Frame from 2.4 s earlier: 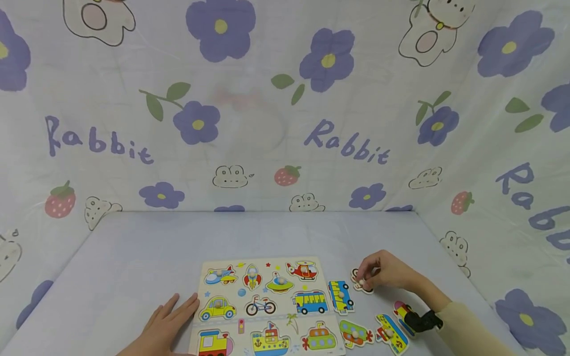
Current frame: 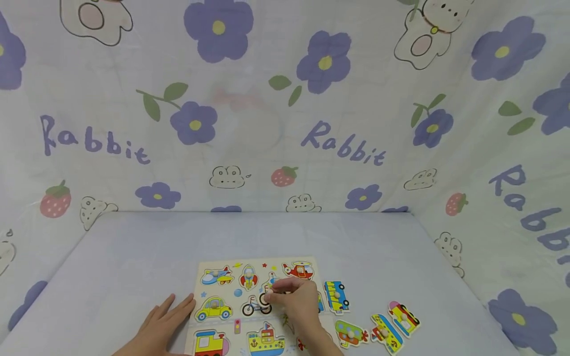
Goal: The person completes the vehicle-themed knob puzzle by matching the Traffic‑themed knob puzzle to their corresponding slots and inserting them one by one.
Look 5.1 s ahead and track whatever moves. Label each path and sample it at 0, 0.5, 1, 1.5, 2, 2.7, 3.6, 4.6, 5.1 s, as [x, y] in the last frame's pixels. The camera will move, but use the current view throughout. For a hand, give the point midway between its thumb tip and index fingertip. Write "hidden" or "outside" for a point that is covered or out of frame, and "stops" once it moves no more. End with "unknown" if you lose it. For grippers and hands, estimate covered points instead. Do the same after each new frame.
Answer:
bicycle puzzle piece: [272, 295] [271, 300] [270, 300] [269, 300] [258, 305] stops
right hand: [274, 279] [271, 288] [270, 289] [269, 289] [264, 289] stops

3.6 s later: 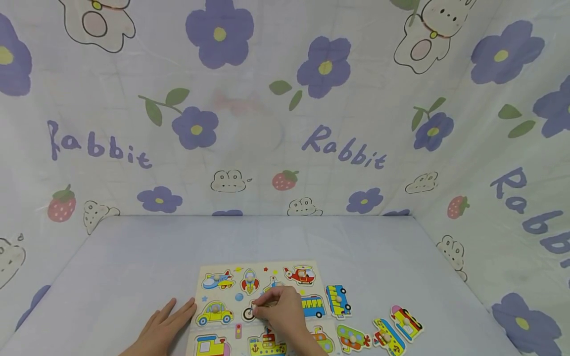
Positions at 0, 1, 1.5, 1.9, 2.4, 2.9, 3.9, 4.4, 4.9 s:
right hand: [261, 296] [262, 296] [262, 296] [262, 293] [267, 290] [275, 288] [338, 278] [340, 286] [338, 290]

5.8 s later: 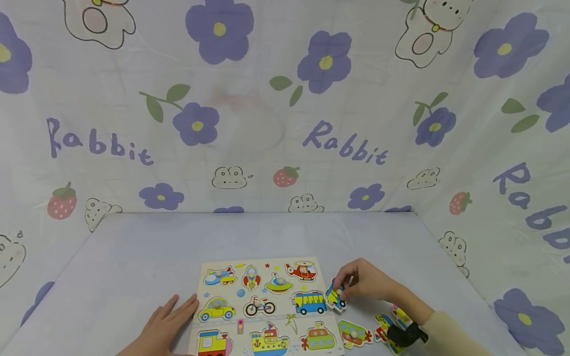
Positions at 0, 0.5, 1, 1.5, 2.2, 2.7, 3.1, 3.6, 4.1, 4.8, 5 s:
blue and yellow bus puzzle piece: [337, 297] [325, 296] [318, 299] [314, 301] [310, 302] stops
right hand: [337, 282] [328, 282] [319, 286] [314, 288] [309, 289] [309, 289] [309, 290] [309, 289] [336, 279] [387, 287] [391, 291]

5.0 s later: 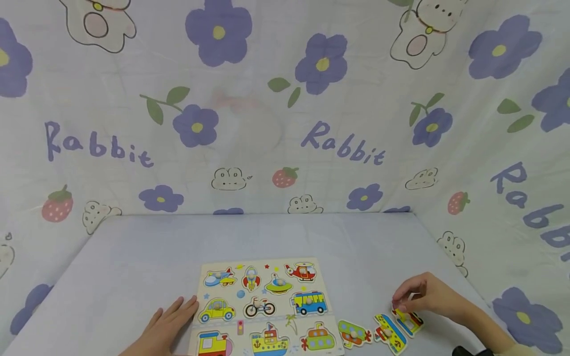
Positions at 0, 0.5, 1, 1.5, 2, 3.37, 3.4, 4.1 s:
red and yellow train puzzle piece: [408, 319] [407, 318] [407, 317] [406, 313] [400, 307] [334, 299] [332, 299] [275, 314]
right hand: [391, 291] [397, 300] [401, 305] [399, 297] [394, 292] [335, 284] [334, 284] [280, 297]

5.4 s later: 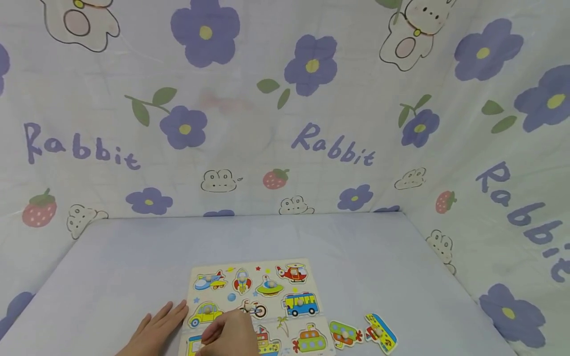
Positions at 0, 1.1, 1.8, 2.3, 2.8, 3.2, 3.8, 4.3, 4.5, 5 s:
yellow and blue ship puzzle piece: [379, 333] [379, 333] [379, 333] [379, 333] [379, 333] [379, 333] [381, 333] [381, 334] [381, 333] [377, 319]
right hand: [214, 330] [214, 332] [214, 332] [213, 334] [269, 309] [371, 306] [376, 314] [375, 317] [376, 317] [372, 302]

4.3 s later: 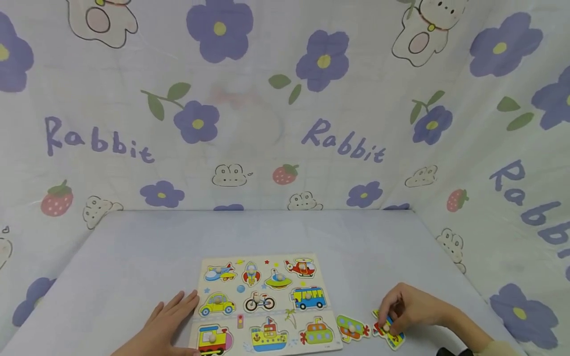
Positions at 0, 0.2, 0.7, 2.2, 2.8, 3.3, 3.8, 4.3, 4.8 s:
yellow and blue ship puzzle piece: [388, 329] [389, 329] [384, 315] [294, 313] [269, 332] stops
right hand: [382, 313] [383, 313] [380, 299] [297, 295] [276, 314] stops

